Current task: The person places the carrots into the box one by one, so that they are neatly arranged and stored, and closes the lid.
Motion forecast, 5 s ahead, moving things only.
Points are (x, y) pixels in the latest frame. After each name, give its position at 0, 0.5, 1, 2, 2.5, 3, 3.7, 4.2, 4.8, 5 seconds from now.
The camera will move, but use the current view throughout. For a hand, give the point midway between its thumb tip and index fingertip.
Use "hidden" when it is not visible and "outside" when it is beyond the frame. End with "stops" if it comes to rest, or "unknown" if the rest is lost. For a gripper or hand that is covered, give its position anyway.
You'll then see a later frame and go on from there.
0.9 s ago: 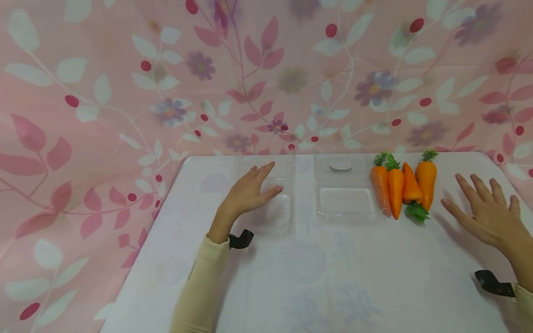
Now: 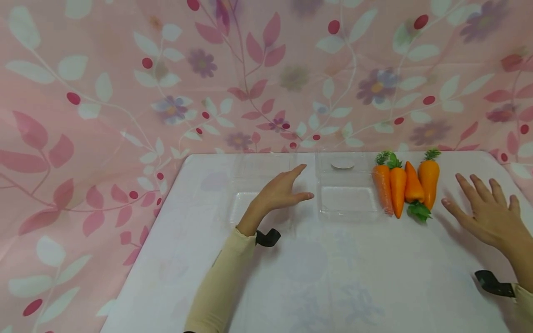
left hand: (308, 180) (320, 183) stops

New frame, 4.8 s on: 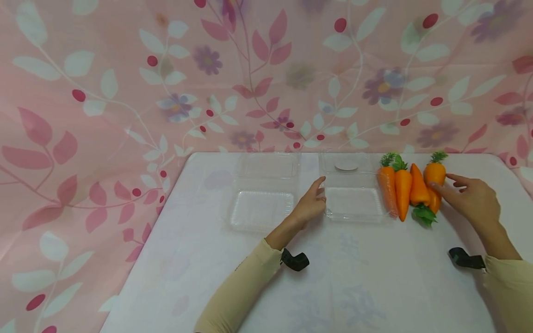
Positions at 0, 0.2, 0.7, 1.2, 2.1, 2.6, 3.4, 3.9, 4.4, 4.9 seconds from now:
orange toy carrot with feathery leaves: (435, 183) (435, 184) (436, 185) (438, 186) (440, 187) (445, 185) (421, 181) (402, 181) (385, 182) (370, 184)
right hand: (445, 183) (445, 185) (446, 191) (447, 191) (451, 193) (457, 191) (427, 185) (409, 187) (389, 187) (375, 188)

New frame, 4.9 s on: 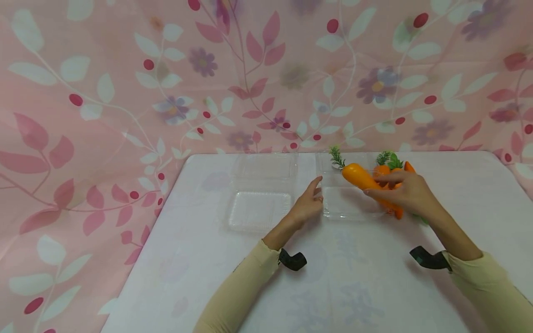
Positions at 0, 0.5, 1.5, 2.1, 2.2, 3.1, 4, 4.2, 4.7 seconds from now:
orange toy carrot with feathery leaves: (365, 182) (353, 187) (346, 193) (346, 198) stops
right hand: (370, 187) (357, 191) (350, 200) (350, 205) (350, 205) (351, 208) (360, 190) (365, 189) (375, 186)

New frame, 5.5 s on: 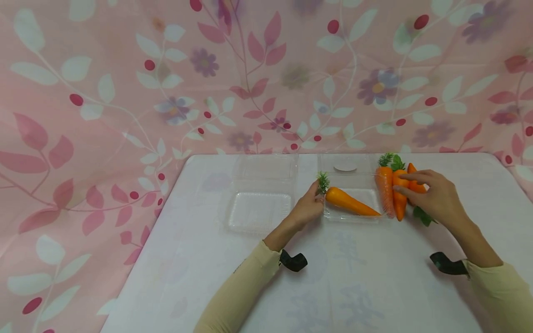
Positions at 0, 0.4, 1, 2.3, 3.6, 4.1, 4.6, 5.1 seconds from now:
orange toy carrot with broad leaves: (416, 187) (416, 187) (416, 187) (417, 187) (424, 188) (430, 190) (435, 190) (438, 190)
right hand: (400, 185) (407, 185) (415, 184) (423, 188) (435, 190) (443, 192) (448, 192) (455, 192)

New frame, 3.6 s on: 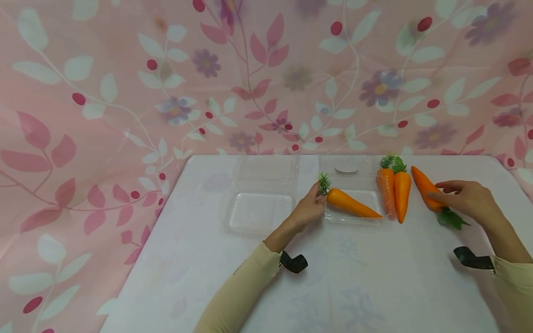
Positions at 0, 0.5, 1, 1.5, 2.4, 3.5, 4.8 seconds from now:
orange toy carrot with broad leaves: (428, 191) (433, 191) (437, 193) (440, 193) (446, 198) stops
right hand: (437, 192) (445, 194) (450, 195) (457, 195) (459, 195) (460, 187) (453, 197)

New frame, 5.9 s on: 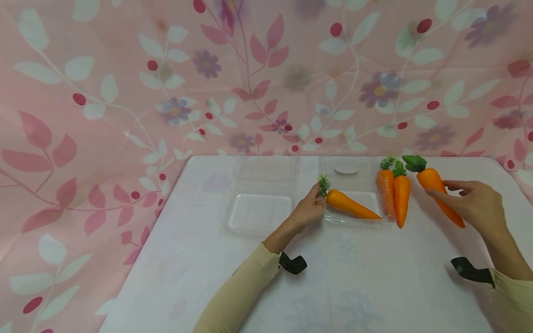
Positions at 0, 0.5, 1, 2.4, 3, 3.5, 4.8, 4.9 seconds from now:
orange toy carrot with broad leaves: (439, 193) (430, 192) (416, 189) (383, 182) (371, 182) (362, 185) (353, 196) (353, 196)
right hand: (442, 190) (428, 189) (415, 185) (381, 179) (368, 179) (356, 183) (350, 195) (350, 195)

